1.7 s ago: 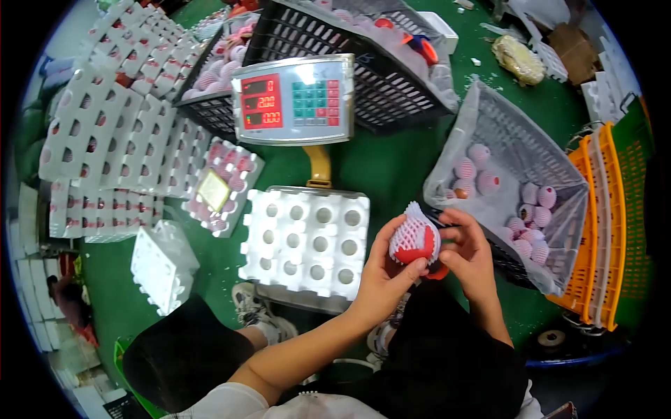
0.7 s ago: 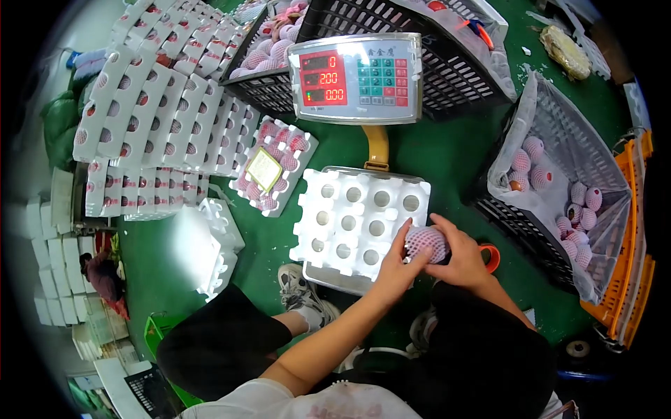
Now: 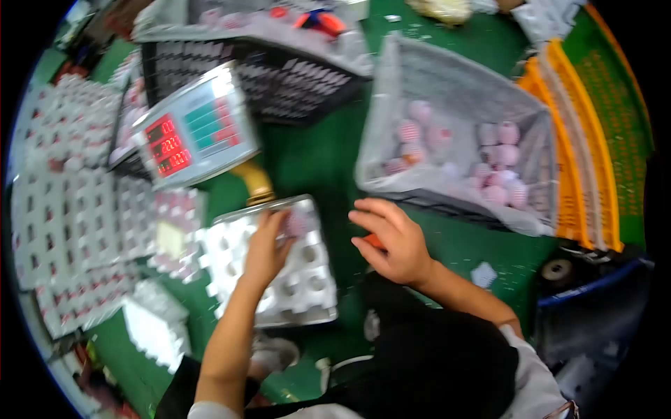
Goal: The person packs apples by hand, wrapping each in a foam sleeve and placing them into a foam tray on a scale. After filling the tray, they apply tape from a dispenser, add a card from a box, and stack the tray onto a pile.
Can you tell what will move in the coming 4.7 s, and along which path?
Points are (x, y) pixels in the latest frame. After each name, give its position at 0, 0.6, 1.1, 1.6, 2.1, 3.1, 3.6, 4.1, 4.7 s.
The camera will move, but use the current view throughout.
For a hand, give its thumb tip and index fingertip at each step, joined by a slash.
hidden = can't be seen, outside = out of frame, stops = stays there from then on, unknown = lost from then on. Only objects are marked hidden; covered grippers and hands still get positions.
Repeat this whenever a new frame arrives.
apple in white foam net: hidden hidden (365, 252) (315, 255) (265, 233) stops
apple in pink foam net: hidden hidden hidden hidden hidden (478, 186) (340, 270) (324, 261) (323, 268)
left hand: (292, 240)/(288, 213) (293, 240)/(291, 214) (348, 259)/(343, 221) (299, 268)/(306, 247) (270, 249)/(248, 223) (299, 261)/(292, 227) (331, 274)/(332, 248) (332, 275)/(313, 240) (314, 293)/(306, 255)
right hand: (362, 237)/(360, 211) (511, 205)/(514, 175) (378, 284)/(363, 233) (347, 291)/(335, 285) (466, 210)/(465, 194) (472, 208)/(481, 169) (358, 283)/(353, 279) (333, 272)/(328, 260) (333, 293)/(313, 254)

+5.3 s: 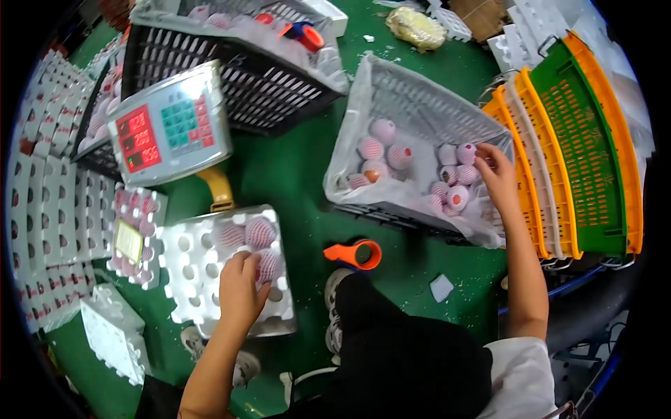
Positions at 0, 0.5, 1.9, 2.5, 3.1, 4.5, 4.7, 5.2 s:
apple in pink foam net: (467, 174) (457, 173) (234, 270) stops
apple in pink foam net: hidden hidden (442, 172) (319, 285) (240, 321) (242, 301) stops
apple in pink foam net: (467, 153) (467, 153) (467, 153) (467, 153) (467, 153) (467, 153) (466, 153) (439, 210)
left hand: (264, 284)/(258, 259) (291, 286)/(286, 251) (229, 287)/(217, 265) (329, 303)/(305, 268) (260, 332)/(225, 315) (250, 313)/(237, 290) (251, 311)/(234, 290) (295, 302)/(286, 272)
right hand: (476, 166)/(474, 149) (464, 177)/(449, 162) (447, 184)/(437, 163) (327, 311)/(331, 271) (331, 295)/(319, 276) (467, 169)/(464, 160) (469, 174)/(468, 164) (460, 209)/(428, 195)

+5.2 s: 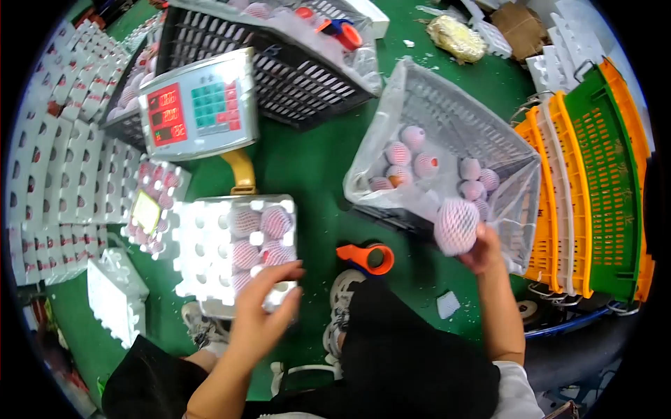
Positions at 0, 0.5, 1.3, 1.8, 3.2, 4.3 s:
apple in pink foam net: (456, 225) (350, 293) (278, 292) stops
apple in pink foam net: hidden hidden (472, 190) (461, 179) (215, 220) (216, 220)
apple in pink foam net: hidden hidden hidden hidden (483, 178) (439, 161)
left hand: (295, 293)/(292, 263) (336, 315)/(333, 280) (280, 306)/(273, 282) (273, 292)/(272, 270) (211, 231)/(210, 210) (269, 253)/(272, 241)
right hand: (477, 227)/(447, 208) (355, 319)/(347, 264) (486, 188)/(489, 173) (458, 189)/(468, 172) (490, 167)/(492, 164) (444, 176)/(444, 153)

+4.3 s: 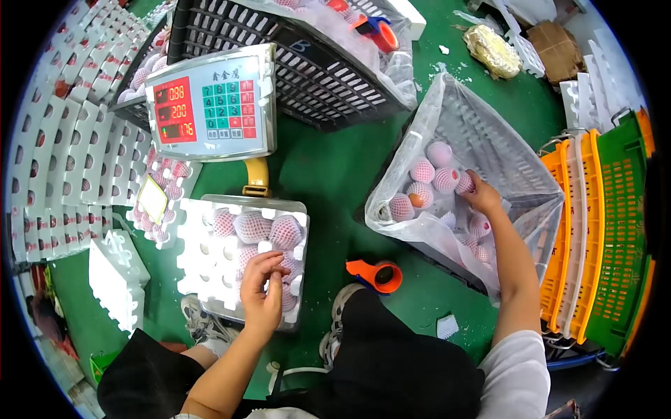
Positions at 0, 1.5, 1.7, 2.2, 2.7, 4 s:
apple in pink foam net: (462, 182) (248, 278) (180, 236) (195, 217) stops
apple in pink foam net: hidden (340, 305) (336, 313) (335, 304) (312, 277) (302, 299)
left hand: (278, 272)/(282, 260) (248, 296)/(237, 257) (168, 230)/(184, 222) (190, 208)/(181, 209) (233, 253)/(224, 223) (283, 331)/(287, 293)
right hand: (466, 200)/(468, 174) (310, 296)/(287, 278) (314, 301)/(293, 291) (321, 284)/(300, 284) (313, 288)/(300, 261) (300, 336)/(299, 288)

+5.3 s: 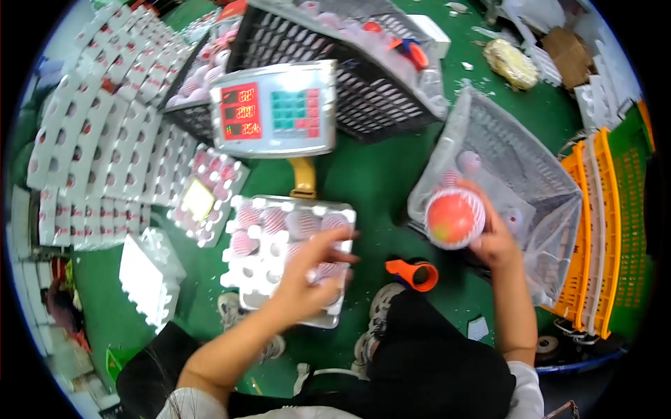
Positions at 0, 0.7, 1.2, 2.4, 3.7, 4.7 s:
apple in pink foam net: (454, 218) (345, 264) (332, 280) (269, 249) stops
apple in pink foam net: (469, 162) (469, 162) (469, 162) (469, 162) (288, 279) (263, 281)
apple in pink foam net: (451, 178) (451, 178) (451, 178) (451, 178) (451, 178) (478, 177)
left hand: (332, 273)/(340, 232) (343, 282)/(315, 252) (302, 283)/(314, 259) (265, 268)/(260, 238) (278, 303)/(259, 273) (281, 275)/(263, 249)
right hand: (472, 246)/(452, 181) (349, 279)/(352, 274) (328, 304)/(318, 263) (474, 193)/(472, 177) (362, 285)/(350, 252) (471, 195)/(466, 167)

